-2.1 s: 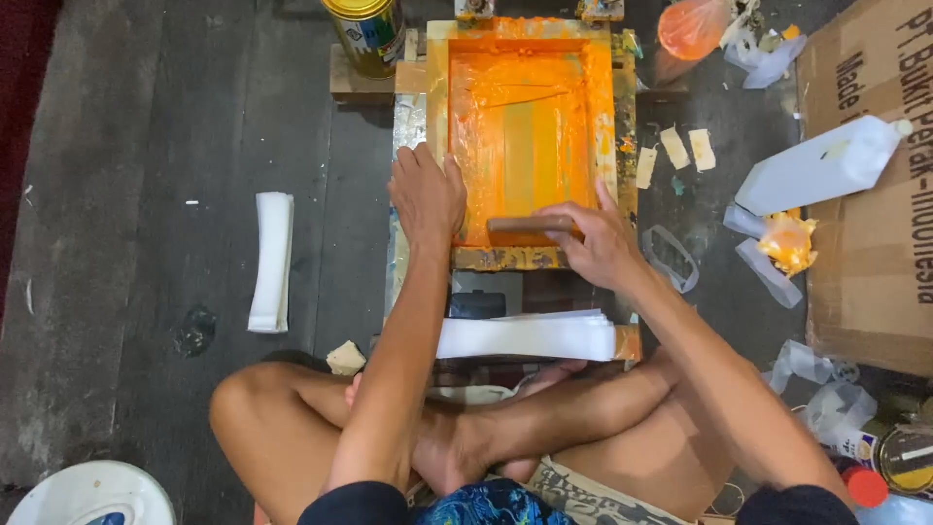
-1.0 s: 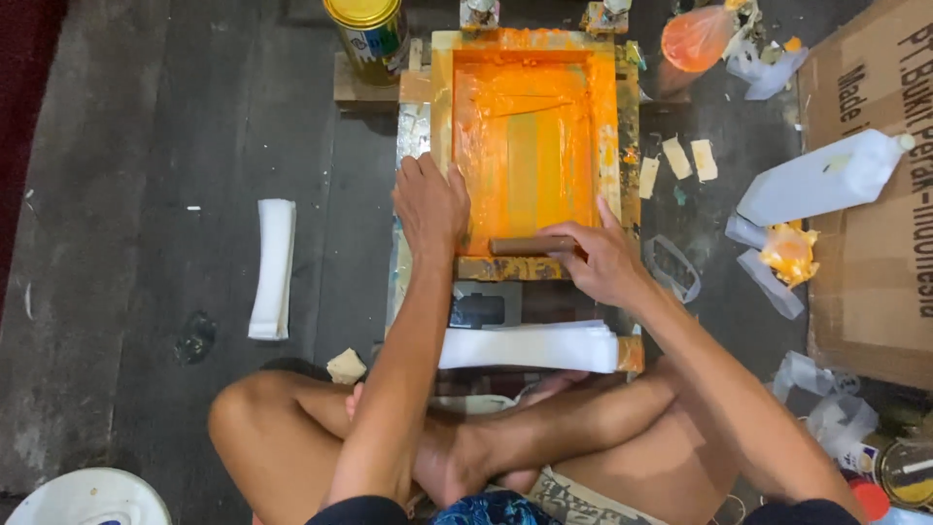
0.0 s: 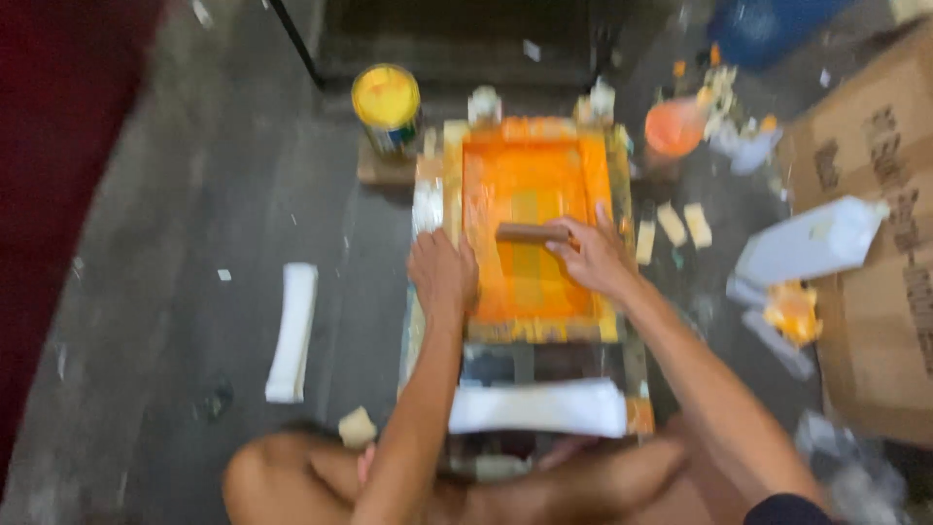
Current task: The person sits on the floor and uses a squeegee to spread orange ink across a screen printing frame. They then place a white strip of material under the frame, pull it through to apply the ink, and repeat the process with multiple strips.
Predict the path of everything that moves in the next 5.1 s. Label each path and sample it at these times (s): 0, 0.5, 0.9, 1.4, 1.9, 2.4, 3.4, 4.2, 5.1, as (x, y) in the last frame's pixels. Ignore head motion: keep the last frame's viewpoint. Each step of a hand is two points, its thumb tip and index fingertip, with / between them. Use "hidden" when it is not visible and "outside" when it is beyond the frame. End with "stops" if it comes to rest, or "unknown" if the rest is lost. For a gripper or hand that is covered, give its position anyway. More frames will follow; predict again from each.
brown wooden squeegee: (534, 233) (538, 309) (524, 201) (536, 307) (532, 265) (529, 250) (529, 193) (540, 305) (538, 306)
right hand: (554, 247)/(551, 233) (562, 319)/(552, 304) (545, 212)/(538, 203) (557, 315)/(550, 302) (554, 275)/(545, 263) (552, 262)/(544, 251) (546, 204)/(541, 194) (560, 313)/(550, 301) (559, 313)/(551, 303)

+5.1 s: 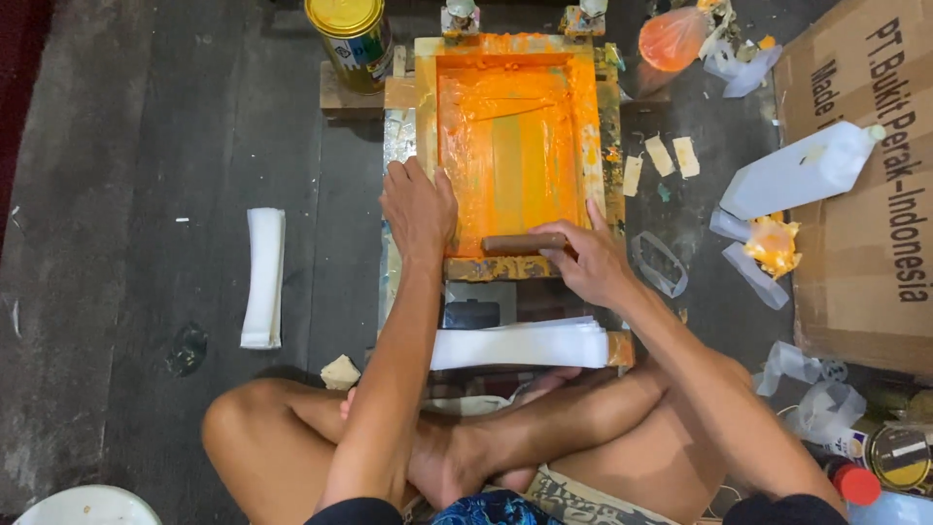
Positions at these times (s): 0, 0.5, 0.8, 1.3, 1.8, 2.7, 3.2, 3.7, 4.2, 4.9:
brown wooden squeegee: (525, 242) (513, 115) (516, 166) (524, 249) (510, 117) (512, 154) (518, 207) (514, 230) (514, 155) (535, 222)
right hand: (547, 249)/(539, 238) (528, 142)/(524, 125) (537, 184)/(531, 172) (548, 260)/(539, 246) (529, 140)/(525, 128) (532, 175)/(523, 160) (536, 213)/(527, 205) (540, 236)/(531, 226) (533, 176)/(528, 161) (552, 238)/(555, 224)

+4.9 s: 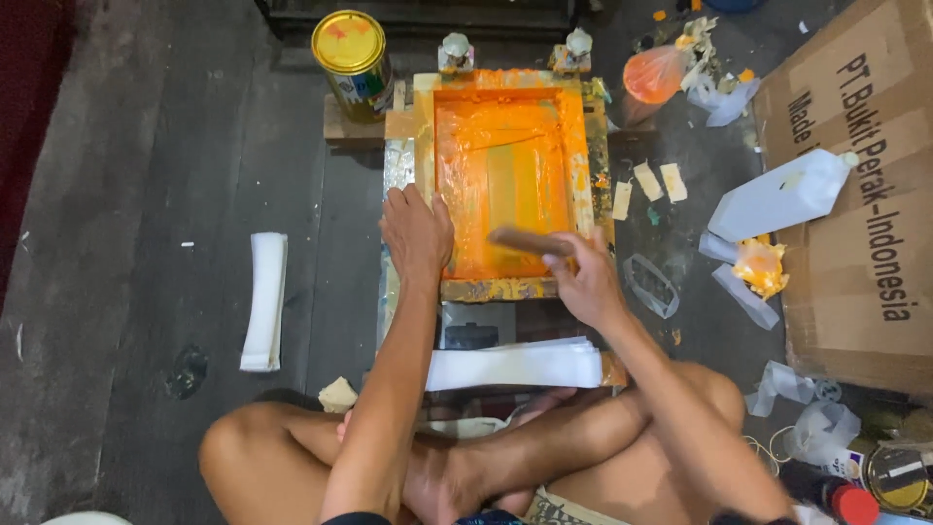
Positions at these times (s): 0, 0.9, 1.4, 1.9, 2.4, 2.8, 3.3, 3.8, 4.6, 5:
brown wooden squeegee: (531, 242) (580, 238) stops
orange-inked screen printing frame: (504, 184) (498, 197) (505, 194) (529, 123) (525, 108) (524, 109) (524, 118) (520, 132) (506, 184) (507, 185)
translucent white strip: hidden hidden hidden (501, 215) (502, 217) (493, 249) (491, 258) (410, 381) (410, 381) (399, 390)
left hand: (437, 196)/(418, 195) (429, 260)/(417, 246) (450, 297)/(413, 250) (432, 137)/(380, 95) (428, 116)/(376, 89) (427, 123)/(375, 94) (430, 143)/(377, 111) (434, 187)/(390, 148) (457, 306)/(424, 265) (450, 295)/(423, 267)
right hand: (548, 258)/(551, 245) (579, 255)/(608, 241) (620, 304)/(627, 288) (510, 309)/(509, 283) (504, 306)/(503, 271) (518, 305)/(518, 298) (513, 306)/(518, 287) (485, 306)/(492, 289) (416, 408)/(389, 392) (402, 401)/(390, 399)

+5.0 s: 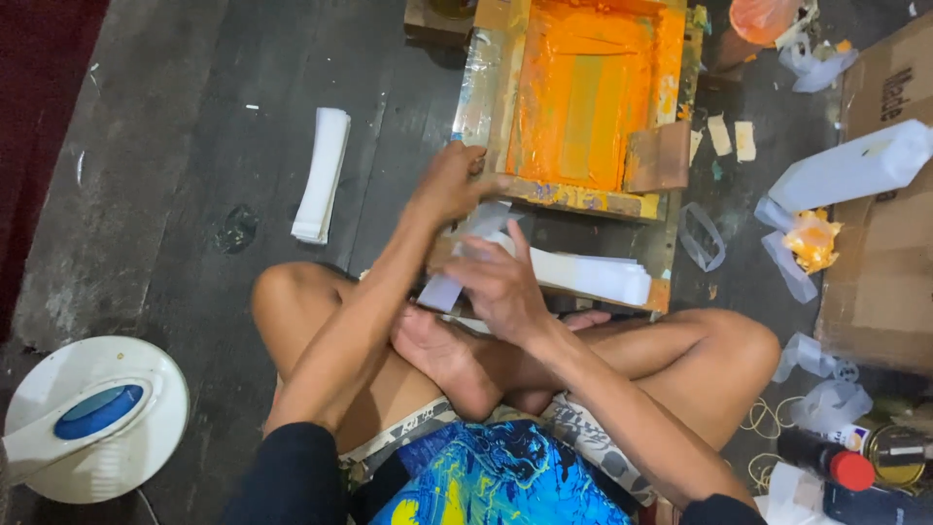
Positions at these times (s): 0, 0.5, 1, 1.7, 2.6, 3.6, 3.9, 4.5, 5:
orange-inked screen printing frame: (586, 99) (592, 93) (592, 93) (592, 93) (592, 93) (607, 63) (608, 59) (606, 61) (627, 27)
translucent white strip: (459, 260) (383, 143) (341, 133) (331, 168) stops
translucent white strip: hidden hidden hidden hidden hidden hidden hidden (578, 253) (609, 197)
left hand: (513, 193)/(488, 164) (345, 177)/(365, 200) (311, 206)/(317, 204) (320, 224)/(317, 235) (500, 193)/(480, 167) (506, 137)/(495, 97) (504, 129)/(493, 90) (505, 129)/(491, 88) (515, 64)/(501, 23)
right hand: (454, 277)/(444, 274) (398, 114)/(394, 112) (353, 129)/(368, 120) (337, 168)/(349, 156) (563, 225)/(556, 214) (543, 242)/(536, 227) (546, 267)/(548, 244) (562, 237)/(560, 240) (611, 178)/(609, 157)

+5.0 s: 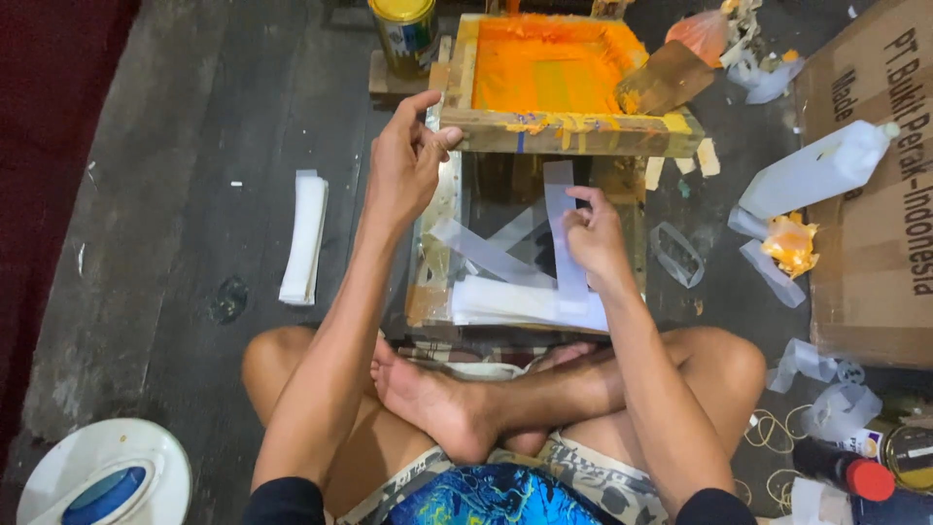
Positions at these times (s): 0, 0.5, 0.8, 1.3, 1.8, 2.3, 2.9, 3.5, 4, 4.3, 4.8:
brown wooden squeegee: (665, 80) (665, 80) (665, 80) (665, 80) (665, 80) (665, 80) (665, 80) (665, 80) (665, 80) (665, 80) (586, 163)
orange-inked screen printing frame: (558, 79) (564, 73) (561, 70) (557, 73) (560, 77) (563, 67) (569, 58) (571, 60) (551, 124) (543, 137) (547, 130)
translucent white strip: (566, 233) (542, 201) (545, 190) (545, 190) (545, 190) (545, 190) (541, 180) (542, 182) hidden hidden hidden
translucent white strip: (493, 255) (493, 255) (483, 229) (493, 248) (520, 287) hidden hidden hidden hidden hidden hidden
left hand: (452, 129)/(437, 94) (453, 119)/(438, 84) (454, 117)/(437, 83) (453, 125)/(436, 91) (455, 128)/(437, 93) (452, 128)/(435, 93) (454, 106)/(435, 86) (455, 109)/(436, 89) (464, 212)/(454, 199) (457, 239)/(448, 223) (480, 162)/(455, 162)
right hand: (570, 213)/(567, 193) (533, 258)/(543, 229) (514, 255)/(512, 239) (521, 258)/(523, 256) (566, 297)/(554, 294) (555, 256)/(551, 247) (543, 235)/(533, 228) (541, 250)/(532, 237) (547, 287)/(536, 275) (551, 278)/(545, 263) (580, 175)/(596, 164)

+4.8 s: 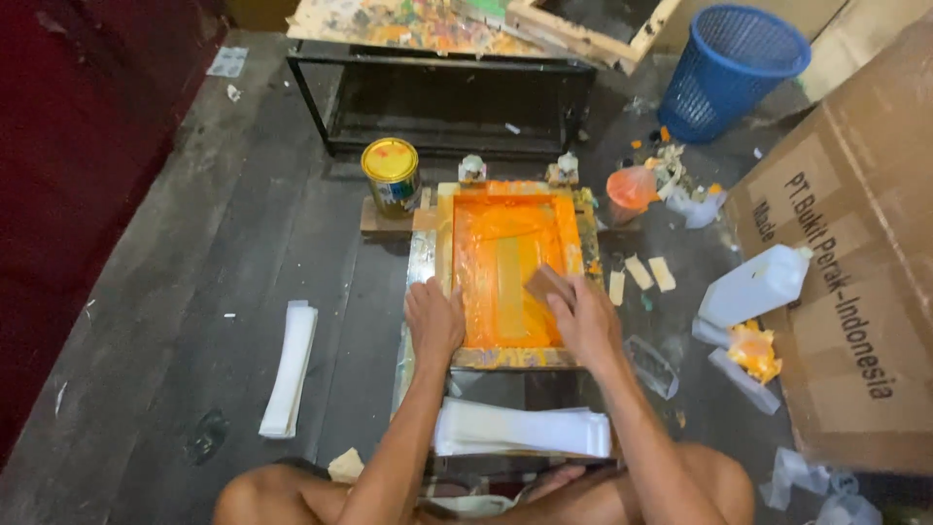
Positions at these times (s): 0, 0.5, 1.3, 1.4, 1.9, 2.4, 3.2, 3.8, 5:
brown wooden squeegee: (551, 287) (515, 254) (523, 277) (518, 246) (510, 296) (517, 322) (516, 318) (509, 246) (508, 243)
left hand: (459, 287)/(437, 286) (453, 278)/(440, 280) (454, 278)/(441, 255) (462, 266)/(452, 243) (495, 306)/(492, 291) (486, 330)/(493, 327) (484, 325)/(483, 323) (481, 252)/(489, 250) (478, 253)/(486, 247)
right hand: (548, 297)/(561, 287) (524, 265)/(513, 254) (529, 291)/(520, 277) (525, 257)/(518, 243) (519, 309)/(513, 294) (532, 334)/(526, 320) (530, 327)/(526, 319) (525, 256)/(519, 249) (523, 249)/(519, 246)

